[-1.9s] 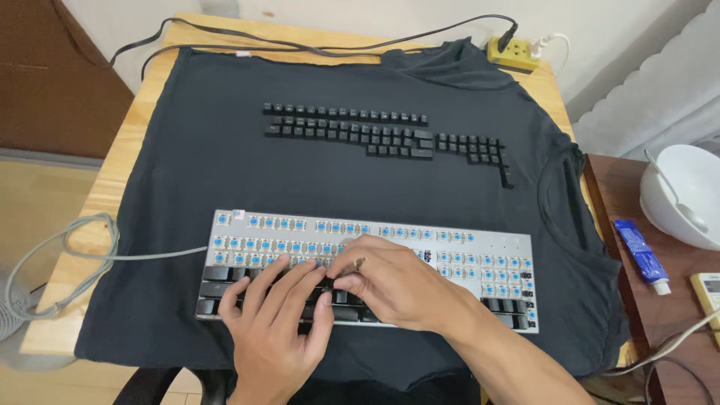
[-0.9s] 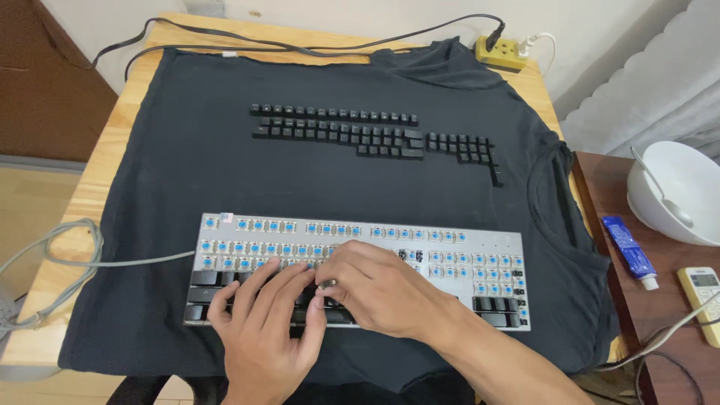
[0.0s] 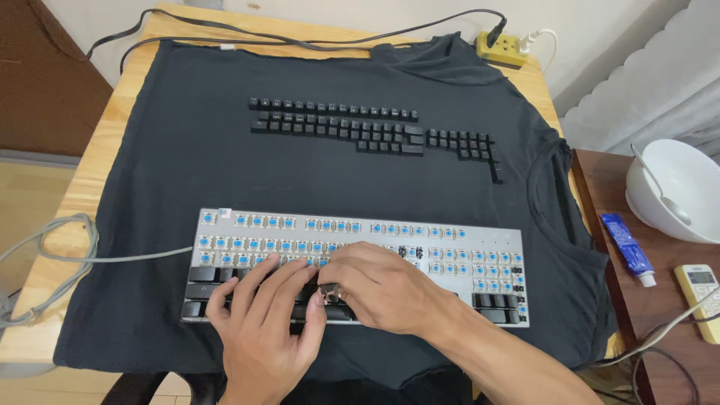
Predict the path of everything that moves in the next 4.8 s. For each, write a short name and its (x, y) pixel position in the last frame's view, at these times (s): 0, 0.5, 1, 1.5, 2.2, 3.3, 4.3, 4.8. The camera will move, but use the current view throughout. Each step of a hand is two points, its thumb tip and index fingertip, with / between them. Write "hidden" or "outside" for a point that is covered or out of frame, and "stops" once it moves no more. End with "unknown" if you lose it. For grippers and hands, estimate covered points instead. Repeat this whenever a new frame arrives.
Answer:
wire keycap puller with black handle: (331, 290) (358, 264) (350, 265) (347, 267) (346, 262) (360, 236) (356, 238) (355, 240)
black keycap: hidden hidden (323, 283) hidden hidden hidden (325, 175) (335, 163)
left hand: (315, 289)/(311, 274) (339, 287)/(323, 259) (342, 284)/(326, 256) (344, 286)/(326, 257) (344, 286)/(325, 263) (351, 288)/(343, 278) (323, 186)/(320, 169) (339, 149)/(336, 142)
right hand: (328, 282)/(324, 284) (346, 273)/(337, 271) (340, 275)/(334, 278) (340, 273)/(334, 280) (342, 273)/(333, 277) (346, 255)/(345, 254) (344, 251)/(341, 252) (345, 256)/(364, 265)

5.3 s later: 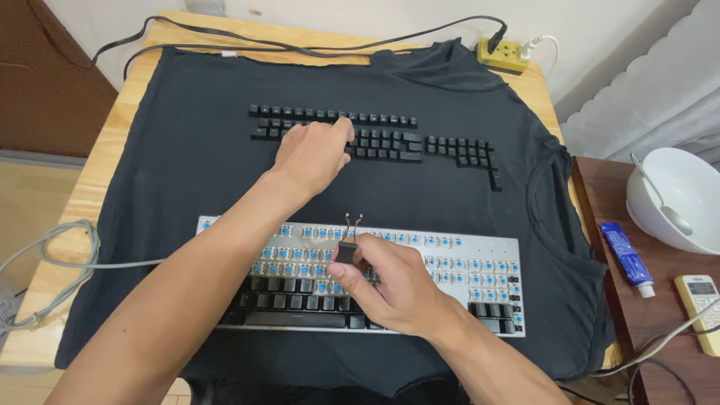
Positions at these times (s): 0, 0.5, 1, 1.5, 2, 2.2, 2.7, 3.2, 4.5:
wire keycap puller with black handle: (347, 252) (346, 252) (322, 245) (330, 241) (328, 253) (325, 255) (313, 277) (307, 285) (336, 279)
left hand: (343, 157)/(343, 138) (333, 232)/(337, 219) (315, 319)/(314, 275) (310, 333)/(286, 280) stops
right hand: (337, 268)/(358, 274) (337, 270)/(339, 256) (310, 265)/(306, 253) (314, 258)/(315, 250) (313, 267)/(312, 261) (309, 271)/(309, 262) (307, 290)/(296, 279) (297, 295)/(292, 280) (318, 282)/(306, 274)

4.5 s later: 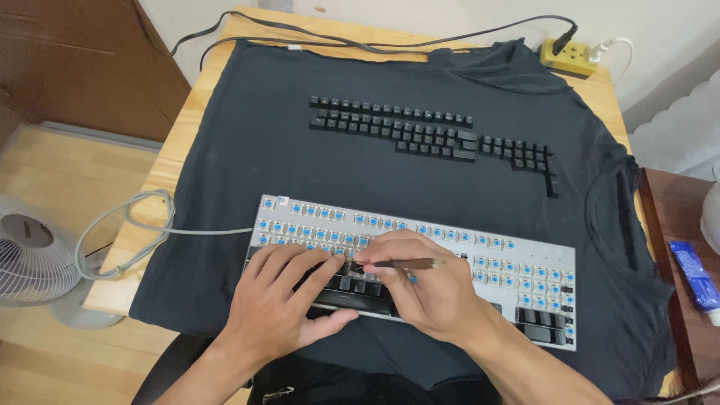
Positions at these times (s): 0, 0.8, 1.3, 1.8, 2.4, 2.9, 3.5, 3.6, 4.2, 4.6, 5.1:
wire keycap puller with black handle: (394, 263) (375, 266) (378, 253) (379, 247) (402, 225) (405, 223) (409, 222) (408, 223) (404, 227) (382, 234) (352, 225)
black keycap: hidden hidden hidden hidden (341, 256) (376, 145) (381, 145) stops
left hand: (358, 309)/(340, 261) (350, 292)/(340, 263) (355, 288)/(351, 286) (351, 285)/(351, 277) (353, 254)/(351, 249) (371, 153)/(378, 139) (382, 147)/(387, 136) (382, 148)/(386, 137) (378, 195)/(381, 184) (331, 295)/(336, 262) (323, 299)/(321, 264)
right hand: (376, 264)/(365, 256) (358, 278)/(350, 267) (361, 266)/(357, 259) (363, 262)/(361, 250) (381, 236)/(382, 217) (385, 236)/(389, 219) (391, 236)/(392, 219) (390, 236)/(393, 217) (385, 240)/(389, 223) (361, 249)/(362, 236) (334, 235)/(336, 235)

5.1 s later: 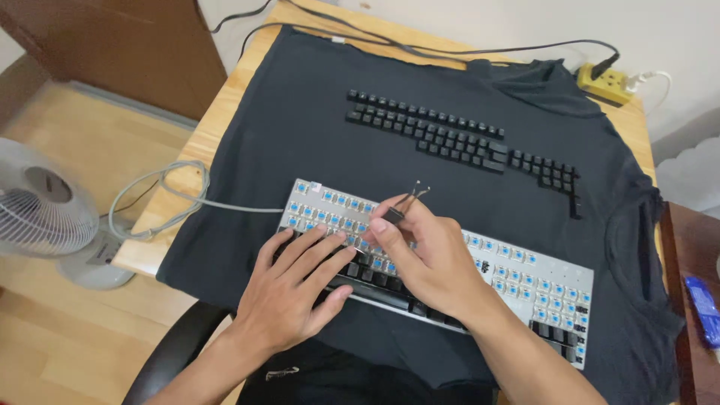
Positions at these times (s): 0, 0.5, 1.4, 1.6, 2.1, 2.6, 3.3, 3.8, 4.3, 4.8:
wire keycap puller with black handle: (393, 216) (389, 228) (365, 252) (368, 251) (372, 254) (372, 255) (367, 279) (363, 272) (366, 263) (373, 254)
left hand: (350, 284)/(353, 251) (348, 284)/(351, 250) (348, 283)/(353, 248) (348, 283)/(355, 246) (348, 284)/(352, 248) (349, 284)/(352, 248) (349, 291)/(336, 261) (353, 292)/(342, 260) (355, 290)/(343, 272) (358, 285)/(355, 281)
right hand: (375, 223)/(374, 224) (374, 237)/(372, 237) (360, 260)/(356, 252) (360, 259)/(360, 251) (361, 260)/(364, 252) (363, 261)/(364, 254) (356, 283)/(351, 276) (354, 278)/(350, 275) (358, 272)/(356, 273) (362, 266)/(359, 258)

